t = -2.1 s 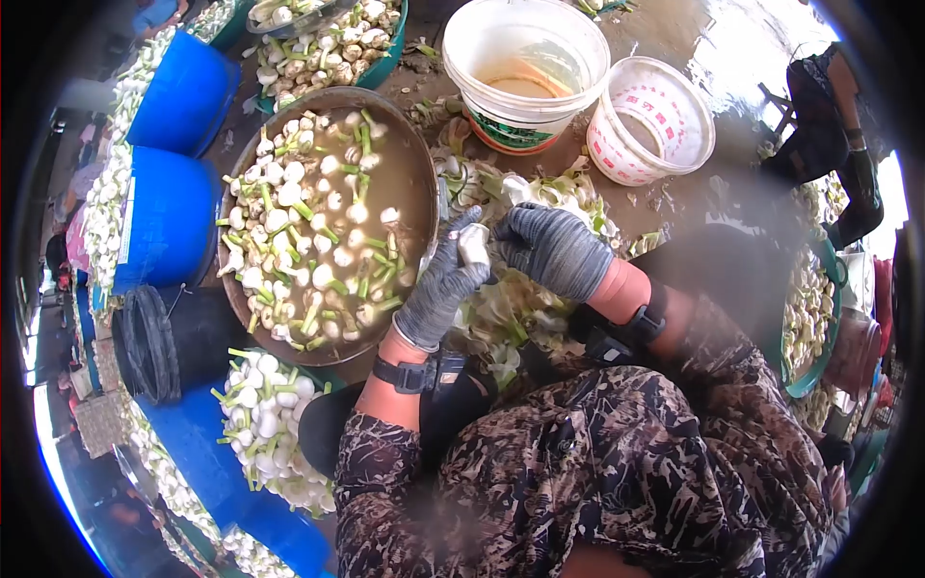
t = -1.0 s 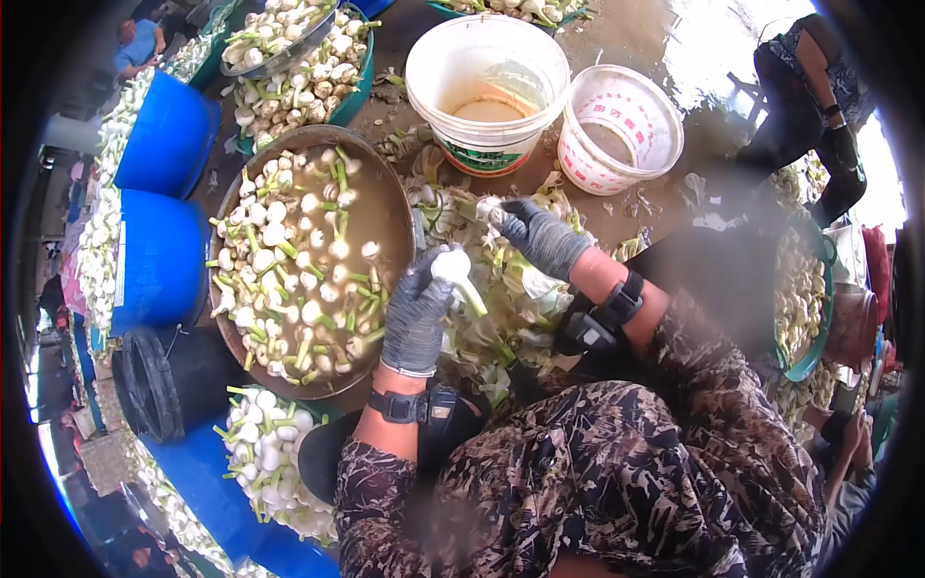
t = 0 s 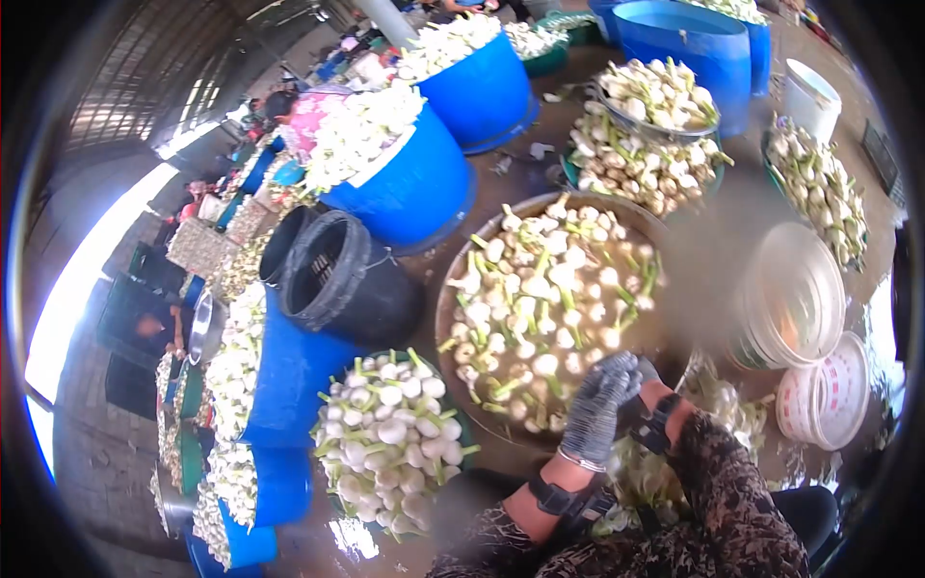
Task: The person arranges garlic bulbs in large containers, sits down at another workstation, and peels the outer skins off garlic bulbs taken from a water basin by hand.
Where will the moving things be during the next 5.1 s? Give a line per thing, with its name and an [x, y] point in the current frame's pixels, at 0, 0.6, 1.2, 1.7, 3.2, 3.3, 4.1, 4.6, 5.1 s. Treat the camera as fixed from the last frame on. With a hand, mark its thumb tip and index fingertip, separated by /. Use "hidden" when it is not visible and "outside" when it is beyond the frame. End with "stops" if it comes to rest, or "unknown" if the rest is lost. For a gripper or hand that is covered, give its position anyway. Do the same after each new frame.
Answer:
white garlic bulb with green stem: [669, 386] [713, 419] [717, 427] [693, 427] [702, 429] [718, 445] hidden hidden hidden
white garlic bulb with green stem: hidden hidden hidden hidden hidden hidden [609, 352] [672, 386] [693, 395]
left hand: [623, 377]/[623, 357] [714, 422]/[722, 403] [724, 440]/[727, 413] [697, 430]/[709, 407] [713, 438]/[714, 419] [719, 454]/[721, 430] [577, 372]/[581, 354] [683, 407]/[683, 382] [718, 425]/[714, 396]
right hand: [610, 365]/[614, 352] [712, 445]/[741, 396] [746, 439]/[751, 435] [752, 436]/[759, 421] [719, 448]/[727, 426] [751, 434]/[752, 420] [602, 366]/[616, 346] [691, 421]/[697, 380] [744, 423]/[749, 420]

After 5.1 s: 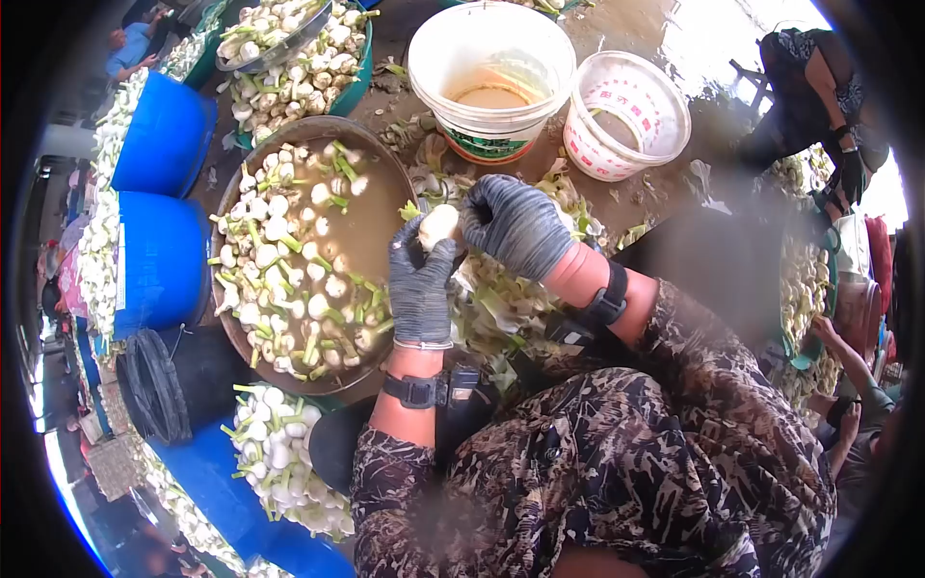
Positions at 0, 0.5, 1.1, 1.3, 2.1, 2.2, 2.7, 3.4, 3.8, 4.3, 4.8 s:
white garlic bulb with green stem: [438, 225] [426, 247] [451, 257] [458, 270] [454, 257] [467, 213] hidden hidden hidden hidden hidden
white garlic bulb with green stem: hidden hidden hidden hidden hidden hidden hidden [399, 244] [434, 235] [432, 241] [414, 242]
left hand: [444, 241]/[421, 219] [399, 252]/[421, 223] [466, 279]/[454, 238] [472, 283]/[449, 228] [430, 258]/[436, 244] [438, 259]/[438, 243] [319, 286]/[323, 266] [393, 251]/[395, 234] [446, 242]/[437, 229] [439, 247]/[422, 228] [423, 247]/[412, 226]
right hand: [469, 216]/[477, 208] [472, 209]/[461, 187] [464, 235]/[470, 226] [466, 229]/[473, 223] [453, 239]/[446, 224] [455, 185]/[455, 176] [345, 263]/[359, 258] [431, 223]/[428, 209] [464, 231]/[469, 219] [460, 219]/[463, 219] [453, 223]/[450, 216]

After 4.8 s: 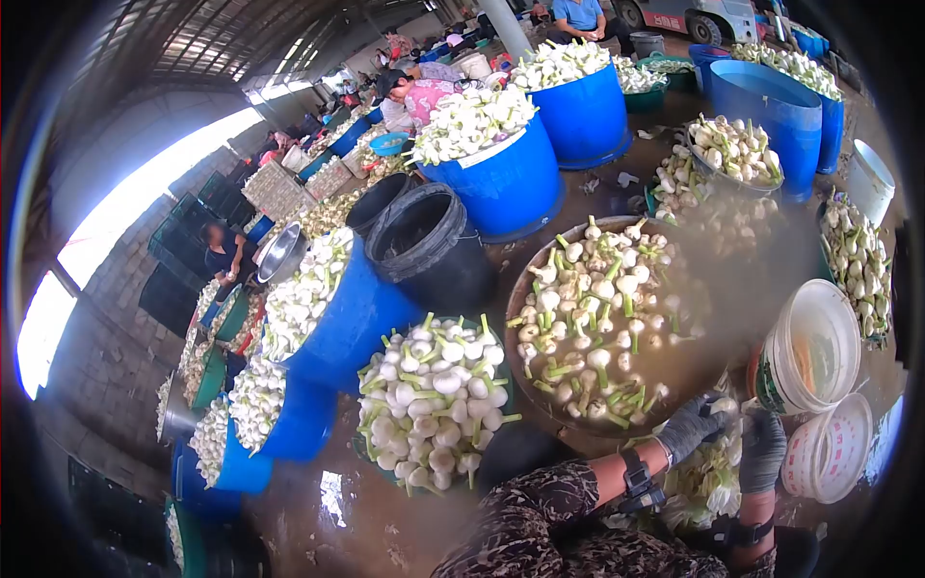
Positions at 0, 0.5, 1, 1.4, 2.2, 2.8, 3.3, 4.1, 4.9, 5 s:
white garlic bulb with green stem: [724, 407] [728, 430] [712, 432] [713, 442] [723, 443] [725, 424] hidden hidden hidden hidden
white garlic bulb with green stem: hidden hidden hidden hidden hidden hidden hidden [682, 404] [707, 412] [708, 418]
left hand: [726, 415]/[727, 397] [723, 428]/[732, 412] [719, 449]/[727, 426] [712, 462]/[733, 426] [721, 451]/[735, 430] [731, 428]/[732, 418] [725, 440]/[729, 431] [686, 409]/[694, 403] [702, 413]/[708, 408] [715, 421]/[719, 410]
right hand: [752, 421]/[753, 416] [769, 420]/[768, 418] [726, 445]/[733, 435] [726, 445]/[730, 438] [744, 438]/[740, 441] [734, 447]/[738, 438] [879, 405]/[879, 405] [678, 378]/[679, 375] [718, 423]/[736, 383] [746, 429]/[758, 406]

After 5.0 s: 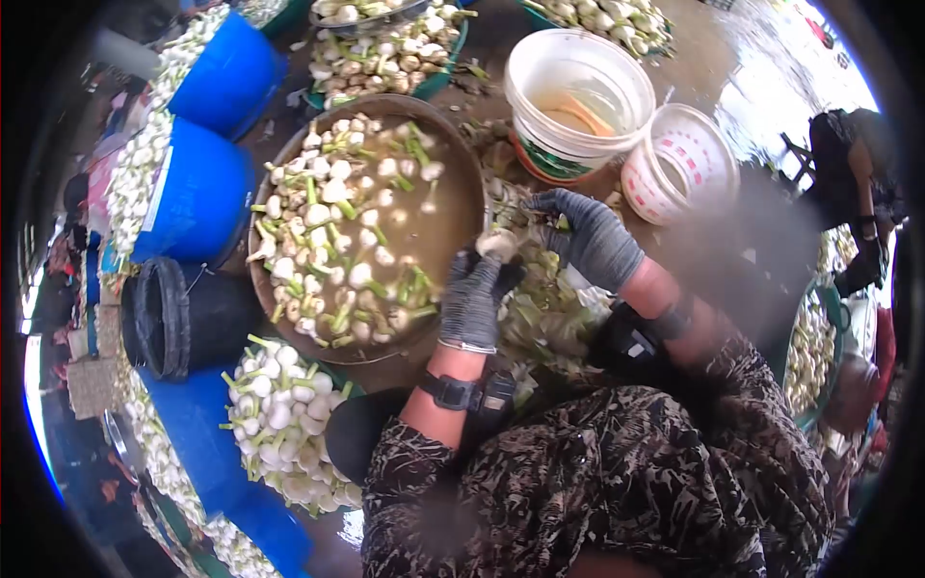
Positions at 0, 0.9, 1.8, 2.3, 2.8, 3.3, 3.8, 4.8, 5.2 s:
white garlic bulb with green stem: [497, 246] [525, 249] [709, 168] hidden hidden hidden hidden hidden hidden
left hand: [494, 253]/[493, 236] [523, 255]/[533, 234] [548, 270]/[548, 259] [533, 274]/[535, 248] [552, 281]/[550, 253] [548, 253]/[546, 234] [491, 260]/[491, 241] [516, 249]/[518, 235] [530, 256]/[526, 242]
right hand: [536, 237]/[531, 204] [589, 212]/[590, 197] [561, 267]/[564, 251] [563, 270]/[563, 260] [575, 254]/[575, 248] [577, 264]/[579, 240] [634, 111]/[638, 109] [525, 239]/[511, 229] [556, 251]/[559, 246]

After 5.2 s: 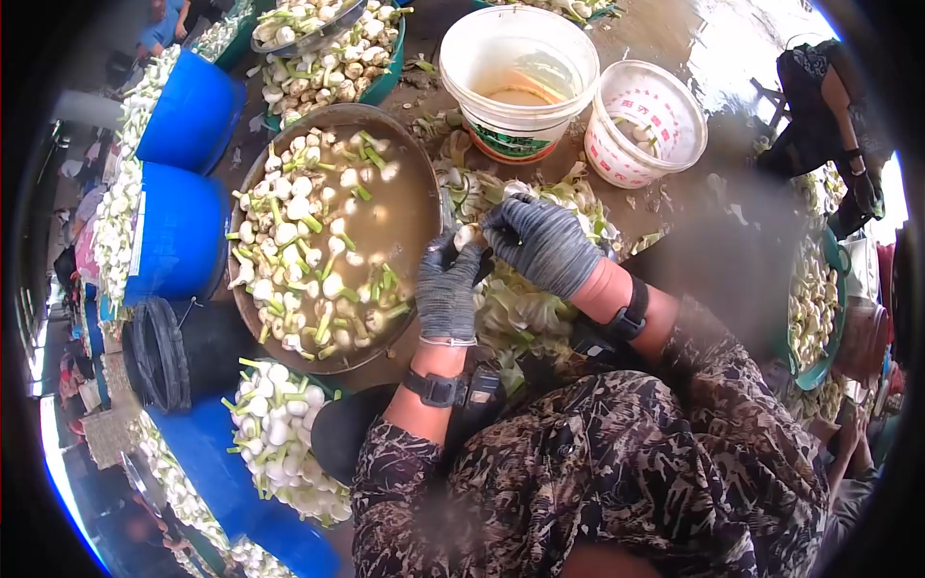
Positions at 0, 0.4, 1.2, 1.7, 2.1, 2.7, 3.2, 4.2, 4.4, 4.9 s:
white garlic bulb with green stem: [467, 237] [467, 241] [465, 228] [447, 254] [447, 256] [453, 248] [457, 249] [468, 242] [459, 240] [470, 241]
left hand: [473, 241]/[469, 227] [462, 248]/[460, 225] [466, 246]/[463, 223] [447, 259]/[445, 237] [466, 267]/[443, 231] [457, 257]/[451, 235] [460, 256]/[450, 236] [466, 249]/[462, 226] [460, 249]/[457, 224] [473, 252]/[469, 228]
right hand: [495, 231]/[499, 225] [500, 203]/[509, 201] [489, 217]/[490, 219] [516, 179]/[509, 176] [478, 250]/[476, 231] [468, 253]/[470, 236] [477, 241]/[490, 237] [502, 217]/[504, 212] [518, 192]/[520, 183] [484, 235]/[493, 233]

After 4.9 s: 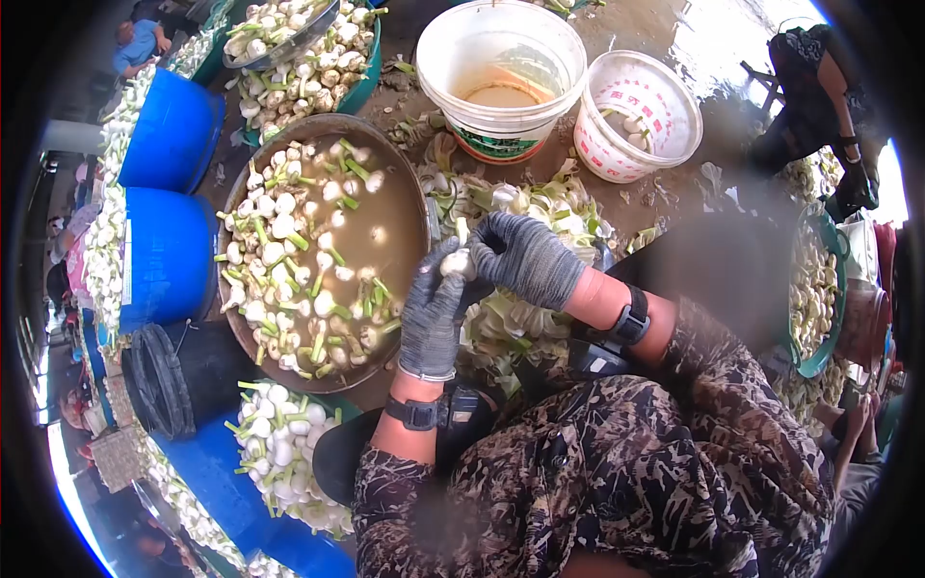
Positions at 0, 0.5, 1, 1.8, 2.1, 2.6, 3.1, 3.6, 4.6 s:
white garlic bulb with green stem: [458, 263] [448, 289] [458, 284] [604, 100] hidden hidden hidden hidden hidden
white garlic bulb with green stem: [377, 234] [377, 234] [377, 234] [377, 234] [377, 234] [401, 236] [436, 238] [468, 241] [453, 257]
left hand: [462, 275]/[456, 248] [437, 268]/[447, 253] [478, 286]/[474, 250] [448, 239]/[446, 221] [430, 257]/[434, 236] [327, 291]/[329, 271] [412, 256]/[414, 230] [476, 251]/[461, 227] [458, 267]/[447, 241]
right hand: [472, 257]/[481, 252] [480, 245]/[481, 211] [473, 278]/[474, 264] [608, 105]/[610, 122] [522, 155]/[523, 163] [390, 254]/[377, 244] [428, 261]/[422, 218] [496, 236]/[507, 232] [479, 245]/[487, 238]

